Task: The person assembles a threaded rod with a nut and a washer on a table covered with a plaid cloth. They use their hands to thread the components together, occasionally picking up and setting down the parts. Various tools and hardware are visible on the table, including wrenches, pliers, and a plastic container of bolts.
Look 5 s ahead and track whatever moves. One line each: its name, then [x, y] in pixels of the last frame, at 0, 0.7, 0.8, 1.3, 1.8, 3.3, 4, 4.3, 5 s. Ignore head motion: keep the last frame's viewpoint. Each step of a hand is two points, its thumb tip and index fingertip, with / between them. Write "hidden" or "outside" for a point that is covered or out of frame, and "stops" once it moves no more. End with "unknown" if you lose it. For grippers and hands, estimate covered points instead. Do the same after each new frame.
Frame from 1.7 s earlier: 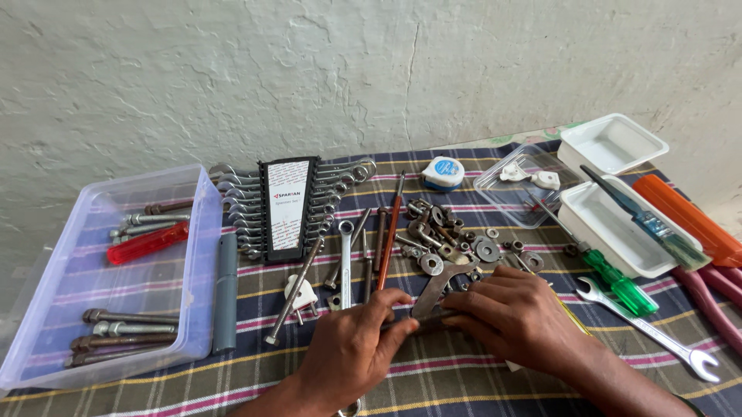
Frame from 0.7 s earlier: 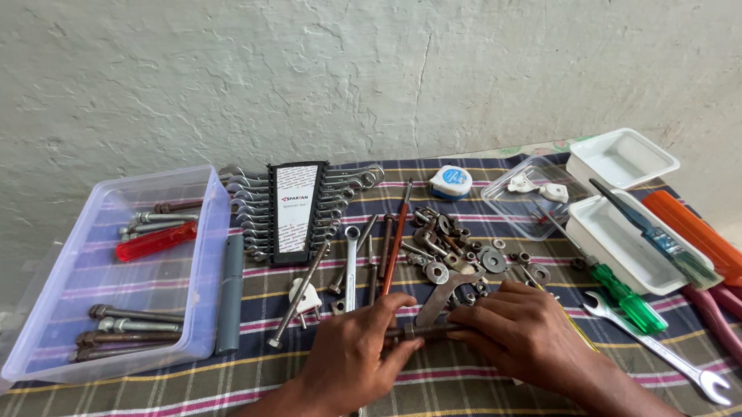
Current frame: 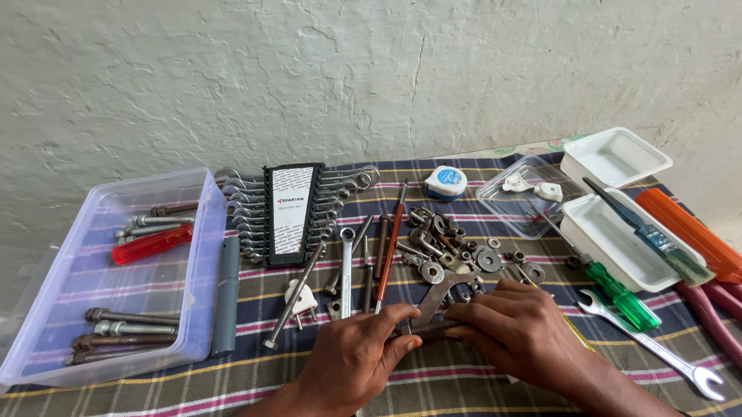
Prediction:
long dark threaded bolt: [431, 328] [428, 333] [428, 333] [428, 332] [423, 335] [418, 335] [416, 323] [422, 327] [417, 323]
left hand: [418, 345]/[412, 311] [420, 347]/[410, 310] [420, 348]/[410, 310] [411, 333]/[408, 310] [403, 322]/[404, 306] [414, 351]/[408, 297] [412, 327]/[400, 293] [404, 311]/[399, 294] [410, 332]/[398, 297]

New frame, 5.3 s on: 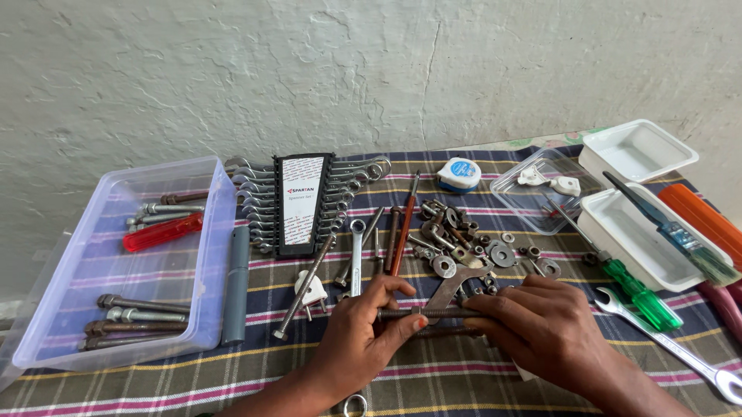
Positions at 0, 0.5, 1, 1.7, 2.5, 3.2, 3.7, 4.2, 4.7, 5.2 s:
long dark threaded bolt: [429, 313] [426, 314] [422, 313] [422, 313] [430, 320] [422, 315] [432, 332] [433, 330] stops
small hex nut: [416, 313] [410, 313] [405, 311] [407, 311] [401, 318] [398, 315] hidden hidden hidden [415, 324]
left hand: [421, 318]/[411, 293] [416, 324]/[407, 293] [415, 325]/[403, 287] [415, 320]/[405, 291] [406, 302]/[400, 290] [411, 331]/[401, 295] [420, 330]/[414, 300] [414, 326]/[410, 297] [419, 330]/[414, 299] [421, 332]/[415, 299]
right hand: [472, 327]/[471, 304] [467, 331]/[467, 308] [460, 332]/[464, 309] [465, 328]/[467, 306] [461, 332]/[464, 310] [457, 333]/[459, 312] [454, 352]/[459, 332] [455, 347]/[461, 326] [460, 343]/[462, 322] [461, 339]/[466, 322]

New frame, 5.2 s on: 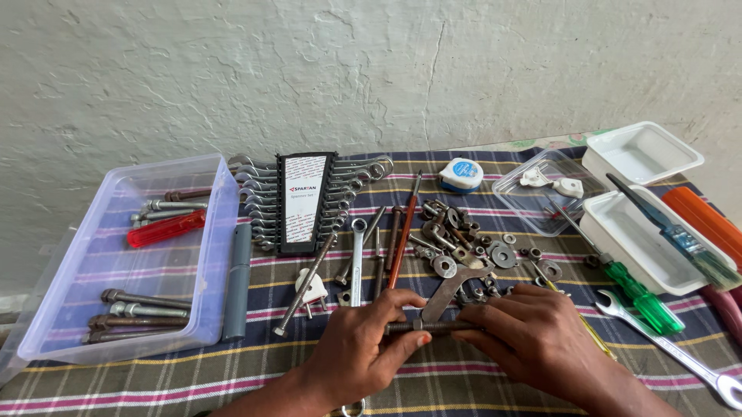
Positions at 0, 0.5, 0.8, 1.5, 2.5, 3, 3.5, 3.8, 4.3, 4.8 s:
small hex nut: [417, 326] [412, 329] [414, 331] hidden hidden [413, 320] [410, 321] [402, 334] [413, 325] [391, 319]
left hand: [423, 333]/[418, 300] [420, 343]/[414, 300] [417, 321]/[414, 294] [417, 328]/[415, 302] [412, 314]/[413, 300] [419, 328]/[415, 303] [419, 333]/[414, 302] [407, 308]/[407, 296] [413, 310]/[404, 281] [416, 320]/[407, 286]

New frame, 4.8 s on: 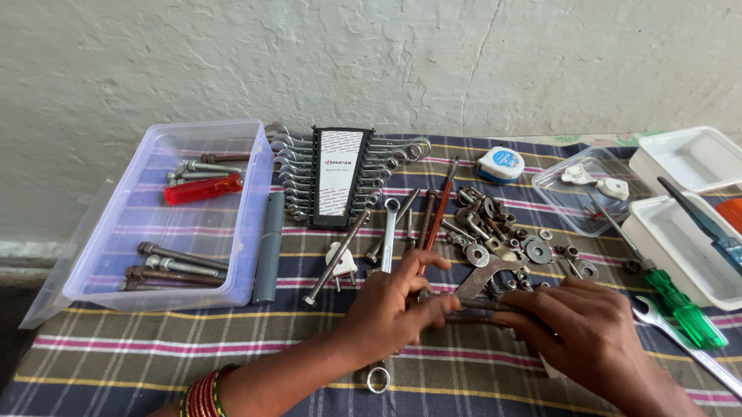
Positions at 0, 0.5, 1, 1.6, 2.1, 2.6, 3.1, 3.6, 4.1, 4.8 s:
long dark threaded bolt: [471, 303] [479, 304] [520, 231] [204, 235] stops
small hex nut: [425, 297] [442, 298] [482, 222] [179, 231] stops
left hand: [451, 300]/[442, 267] [445, 287]/[445, 268] [570, 321]/[564, 308] [647, 368]/[642, 354] [449, 267]/[448, 256] [377, 319]/[369, 296] [395, 290]/[388, 277] [412, 239]/[408, 220] [385, 277]/[389, 245] [387, 255]/[376, 240]
right hand: [501, 321]/[508, 302] [496, 318]/[504, 297] [579, 258]/[582, 238] [370, 244]/[352, 221] [546, 231]/[548, 202] [536, 211]/[535, 200] [481, 288]/[461, 266] [577, 297]/[535, 289] [532, 281]/[529, 263] [580, 254]/[568, 238]

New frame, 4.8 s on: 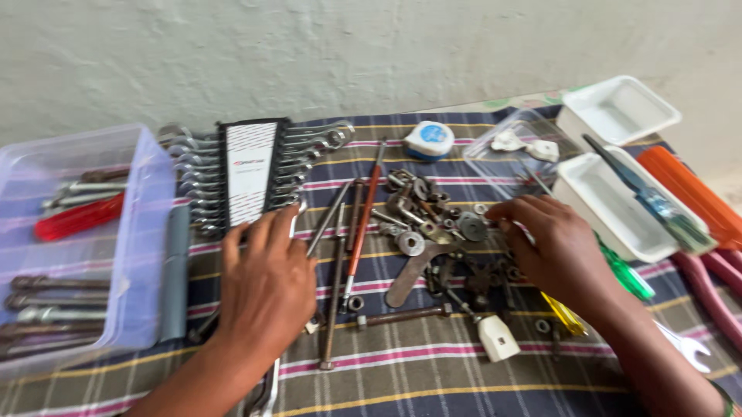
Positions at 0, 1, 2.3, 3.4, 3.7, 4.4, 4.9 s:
long grey steel bolt: [328, 219] [395, 301] [399, 274] [396, 279] [399, 280] [395, 287] [396, 294]
dark hex nut: hidden hidden [449, 253] [449, 258] [448, 259] [447, 270] [443, 281]
left hand: [308, 264]/[295, 249] [374, 319]/[362, 297] [366, 307]/[375, 272] [363, 309]/[374, 275] [366, 313]/[375, 275] [363, 312]/[368, 281] [366, 313]/[368, 285]
right hand: [506, 230]/[493, 215] [488, 244]/[468, 225] [452, 267]/[436, 237] [453, 273]/[443, 253] [454, 271]/[440, 252] [449, 284]/[437, 266] [447, 279]/[437, 284]

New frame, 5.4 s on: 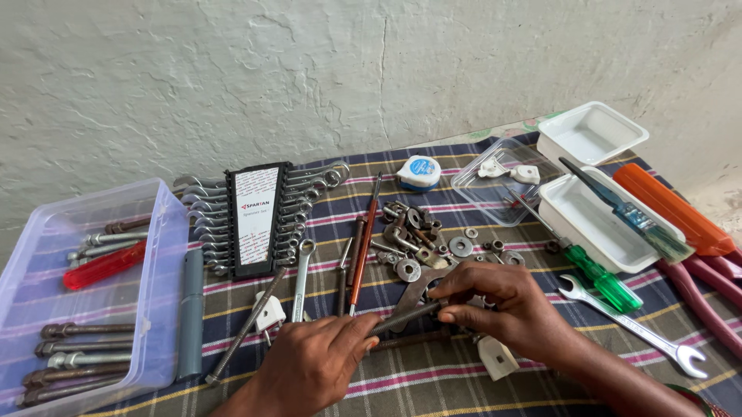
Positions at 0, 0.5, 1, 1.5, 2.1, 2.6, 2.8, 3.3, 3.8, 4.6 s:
long grey steel bolt: [397, 320] [400, 326] [400, 324] [383, 315] [382, 313] [384, 312] [388, 312] [392, 318] stops
dark hex nut: [443, 302] [444, 311] [445, 304] [485, 247] hidden hidden hidden hidden hidden hidden
right hand: [444, 318]/[435, 297] [446, 313]/[447, 318] [447, 320]/[446, 302] [489, 256]/[484, 236] [438, 233]/[435, 223] [439, 300]/[425, 281] [440, 299]/[428, 279] [436, 295]/[443, 299] [443, 285]/[438, 271] [439, 313]/[441, 279]

